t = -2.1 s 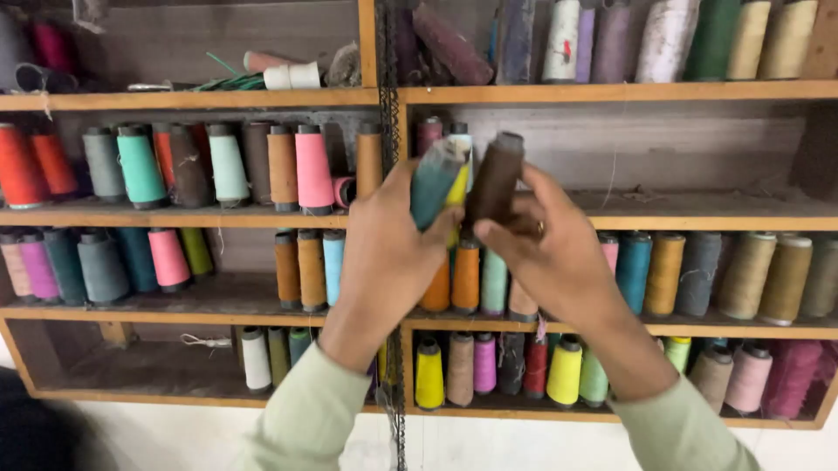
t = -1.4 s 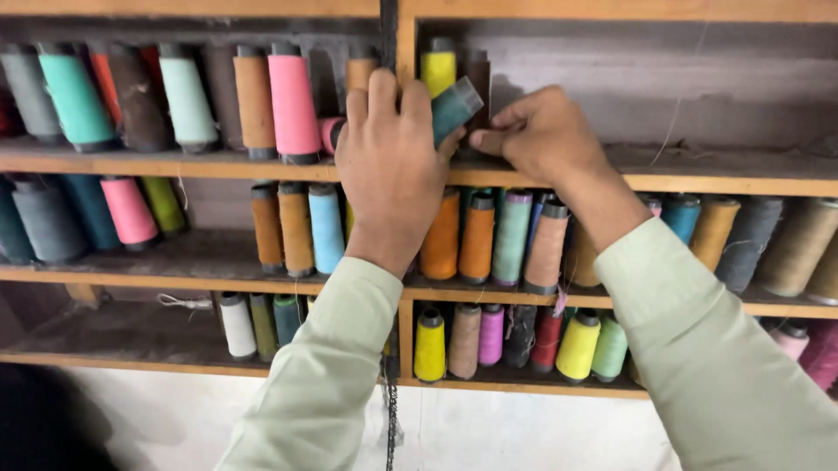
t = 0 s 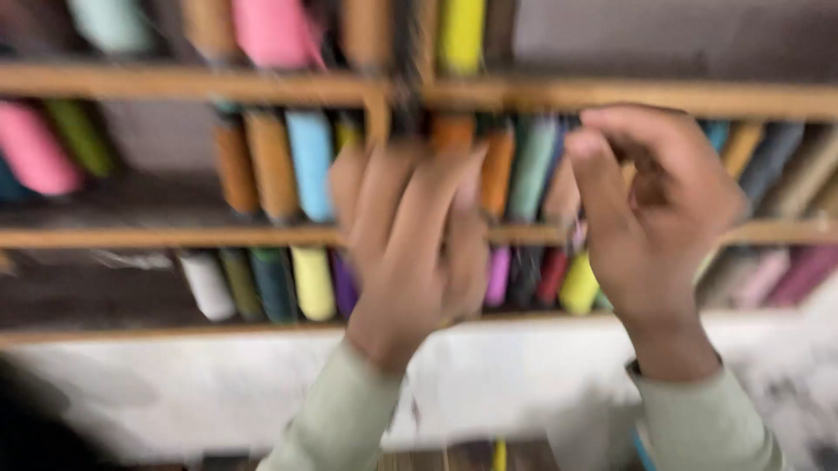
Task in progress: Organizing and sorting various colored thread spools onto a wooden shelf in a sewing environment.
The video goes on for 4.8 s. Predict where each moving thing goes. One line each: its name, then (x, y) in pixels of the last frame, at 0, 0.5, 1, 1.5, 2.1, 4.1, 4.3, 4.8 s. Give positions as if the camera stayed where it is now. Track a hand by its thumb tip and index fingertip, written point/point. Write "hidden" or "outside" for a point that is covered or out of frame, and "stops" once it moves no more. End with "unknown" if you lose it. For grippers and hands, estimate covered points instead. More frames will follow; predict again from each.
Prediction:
dark teal thread spool: (407, 449) outside outside outside outside (574, 292) (665, 73) outside
yellow thread spool with green core: (500, 455) (500, 455) (500, 455) outside outside (531, 347) (527, 158) (485, 34)
dark plum thread spool: hidden (479, 435) (479, 435) (479, 435) (479, 435) (599, 335) (640, 150) outside
left hand: (464, 192)/(487, 161) outside outside outside outside (564, 353)/(538, 302) (576, 188)/(550, 142) (468, 70)/(444, 53)

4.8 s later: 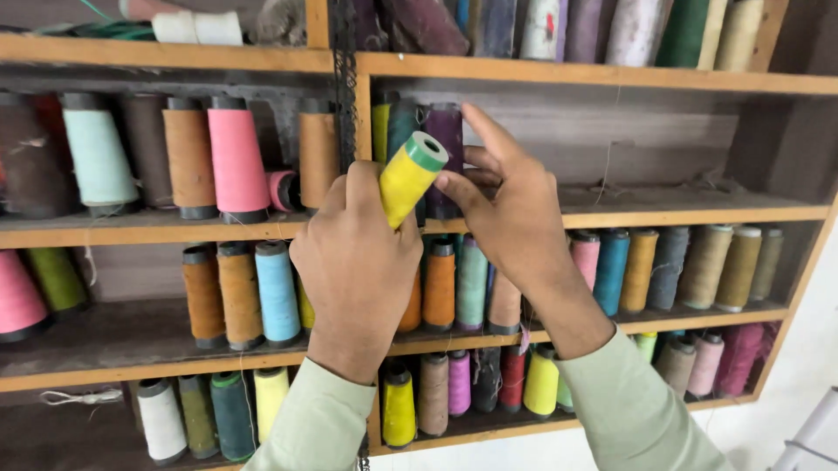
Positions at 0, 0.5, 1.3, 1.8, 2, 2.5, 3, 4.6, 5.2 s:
dark teal thread spool: (403, 131) (387, 154) (544, 169) (461, 141) (459, 142) (459, 142) hidden hidden hidden
yellow thread spool with green core: (409, 181) (381, 197) (378, 232) (432, 232) (448, 240) (549, 175) (464, 148) hidden hidden
left hand: (397, 206)/(374, 196) (419, 211)/(379, 214) (443, 216)/(450, 224) (465, 246)/(462, 215) (480, 272)/(436, 236) (559, 263)/(506, 194) (441, 167)/(441, 152) unknown
right hand: (436, 177)/(465, 103) (425, 187)/(433, 174) (549, 218)/(534, 217) (451, 177)/(468, 180) (457, 185)/(461, 169) (536, 188)/(543, 200) (456, 180)/(458, 169) outside outside

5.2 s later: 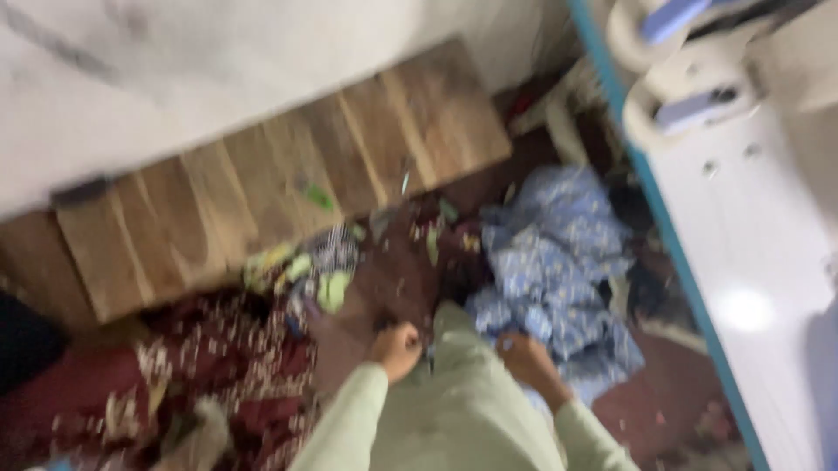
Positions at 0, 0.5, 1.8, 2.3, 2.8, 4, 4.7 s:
mauve thread spool with black core: hidden hidden (449, 246) (425, 259) (413, 267) (429, 263) (407, 267)
burgundy thread spool with white core: hidden (431, 233) (440, 244) (428, 252) (416, 260) hidden hidden
mint green thread spool: (448, 209) (448, 209) (448, 209) (451, 215) (442, 243) (438, 257) (414, 259)
violet thread spool: hidden hidden (481, 266) (481, 266) (481, 266) (481, 266) (455, 246)
left hand: (420, 348)/(418, 342) (426, 310)/(422, 307) (452, 243)/(448, 237) (425, 247)/(419, 241) (419, 260)/(416, 250) (442, 256)/(438, 245) (416, 257)/(409, 246)
right hand: (500, 349)/(499, 348) (489, 309)/(488, 308) (446, 253)/(450, 237) (449, 224)/(454, 214) (442, 239)/(435, 242) (440, 269)/(443, 250) (455, 256)/(466, 251)

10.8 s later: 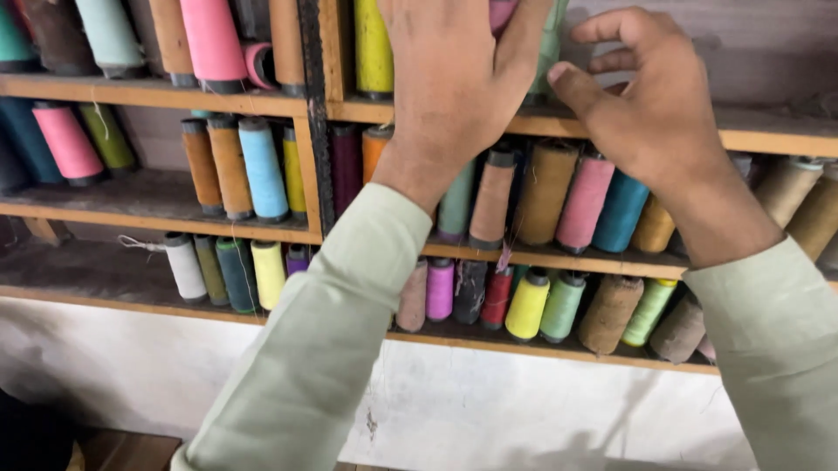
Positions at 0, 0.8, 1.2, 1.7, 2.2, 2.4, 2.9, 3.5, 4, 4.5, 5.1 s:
mauve thread spool with black core: (501, 16) (477, 36) (467, 43) hidden hidden hidden hidden hidden hidden hidden (456, 26)
mint green thread spool: (550, 46) (540, 49) (534, 57) hidden hidden hidden hidden hidden hidden hidden (537, 33)
green thread snips: hidden hidden hidden hidden outside outside outside outside outside (440, 324) (521, 152)
left hand: outside (505, 20)/outside (479, 50)/outside (458, 75)/(440, 85) unknown
right hand: (554, 66)/(574, 39) (526, 88)/(544, 44) (521, 88)/(544, 34) unknown

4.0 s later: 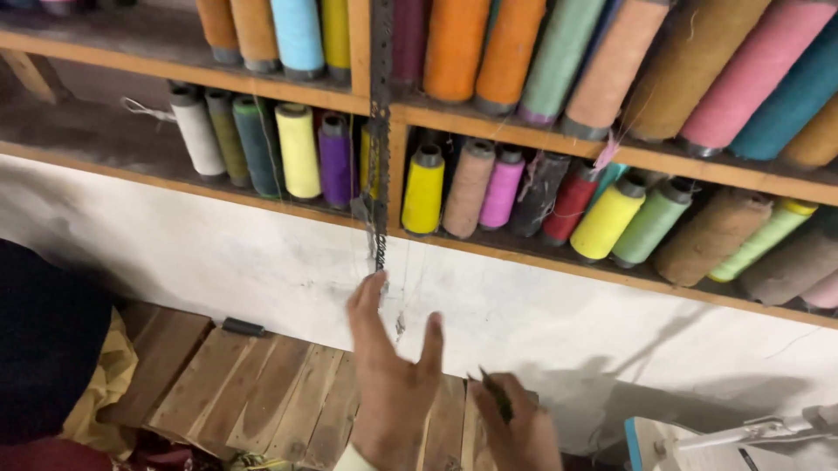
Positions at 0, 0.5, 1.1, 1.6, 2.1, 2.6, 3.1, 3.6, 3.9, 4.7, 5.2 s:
green thread snips: (496, 395) (530, 218) outside outside outside outside outside outside outside outside outside
left hand: (431, 315)/(381, 274) (449, 314)/(461, 295) (588, 191)/(591, 170) outside outside outside/(560, 27) outside outside outside (821, 5)/(755, 61) outside/(683, 6)
right hand: (475, 384)/(480, 395) (505, 204)/(531, 203) outside outside outside outside outside outside outside outside outside

